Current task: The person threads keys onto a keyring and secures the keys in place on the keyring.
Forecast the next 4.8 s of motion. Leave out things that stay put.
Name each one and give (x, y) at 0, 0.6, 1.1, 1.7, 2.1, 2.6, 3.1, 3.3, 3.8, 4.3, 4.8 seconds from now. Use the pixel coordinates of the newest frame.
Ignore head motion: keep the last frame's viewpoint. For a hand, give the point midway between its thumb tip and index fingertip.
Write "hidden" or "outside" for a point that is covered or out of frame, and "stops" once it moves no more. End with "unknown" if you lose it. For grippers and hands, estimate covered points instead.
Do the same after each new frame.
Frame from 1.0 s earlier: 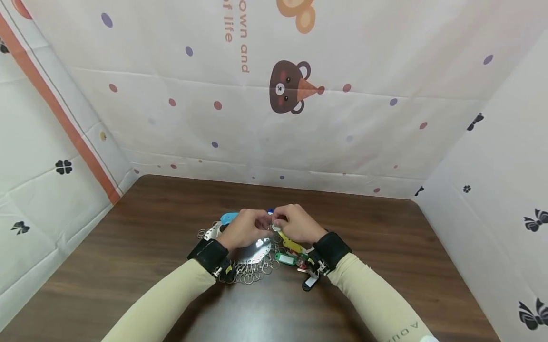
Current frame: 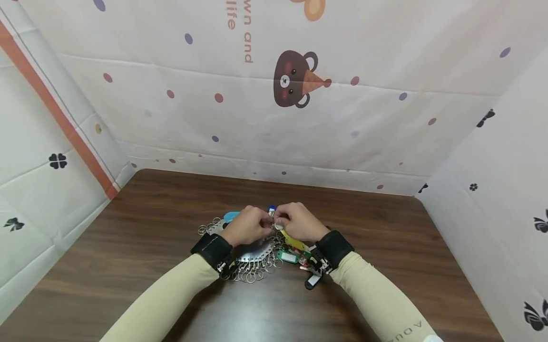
key with yellow tag: (293, 241) (293, 241) (287, 210) (280, 213) stops
key with red tag: hidden hidden (310, 232) (313, 230) hidden hidden hidden (290, 242) stops
left hand: (274, 233) (273, 226) (271, 224) (281, 242) (281, 230) (276, 231) (276, 229) (275, 228) (279, 231) stops
right hand: (277, 224) (277, 228) (290, 207) (312, 234) (311, 232) (289, 220) (283, 226) (281, 229) stops

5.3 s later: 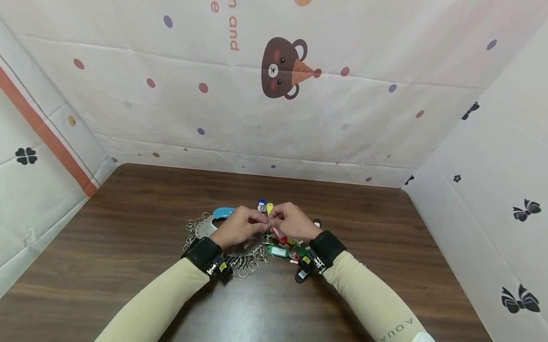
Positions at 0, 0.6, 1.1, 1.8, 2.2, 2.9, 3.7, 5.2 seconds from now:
key with red tag: (279, 235) (277, 234) (276, 235) (275, 236) (277, 236) hidden hidden (280, 215)
right hand: (271, 225) (269, 225) (269, 225) (269, 225) (269, 226) (270, 227) (269, 228) (280, 216)

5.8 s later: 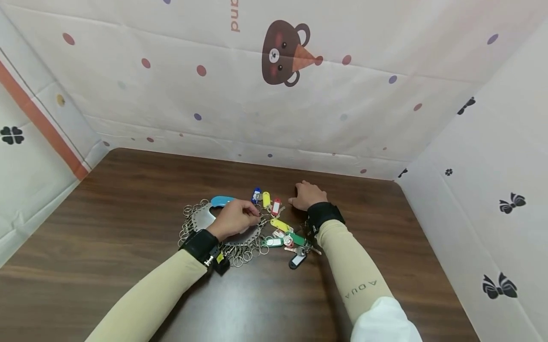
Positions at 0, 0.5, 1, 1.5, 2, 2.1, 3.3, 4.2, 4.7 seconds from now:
key with yellow tag: (280, 225) (280, 225) (281, 225) (293, 217) (287, 227) (283, 227) (275, 232) (272, 231) (272, 229)
left hand: (260, 221) (269, 242) (261, 228) (261, 230) (261, 220) (262, 219) (265, 225) stops
right hand: (295, 193) (295, 194) (287, 225) (294, 208) (276, 219) (274, 221) (265, 223) (267, 221) (267, 218)

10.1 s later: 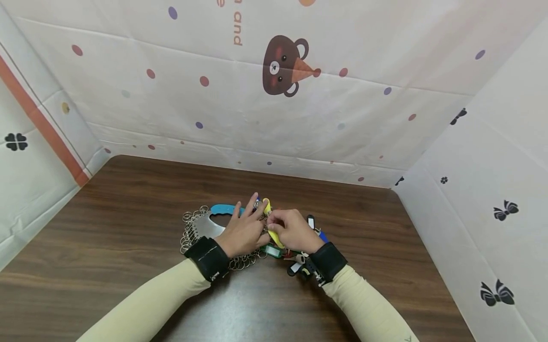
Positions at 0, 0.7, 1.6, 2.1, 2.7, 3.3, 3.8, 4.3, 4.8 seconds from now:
key with yellow tag: (276, 238) (289, 229) (289, 229) (289, 229) hidden hidden hidden hidden hidden
key with black tag: (311, 222) hidden (315, 227) (310, 224) (276, 248) (284, 242) (277, 245) stops
left hand: (266, 241) (255, 238) (259, 254) (261, 242) (264, 240) (258, 239) (265, 235) stops
right hand: (269, 230) (291, 211) (318, 229) (306, 221) (269, 239) (276, 232) (268, 236) (265, 236) (264, 237)

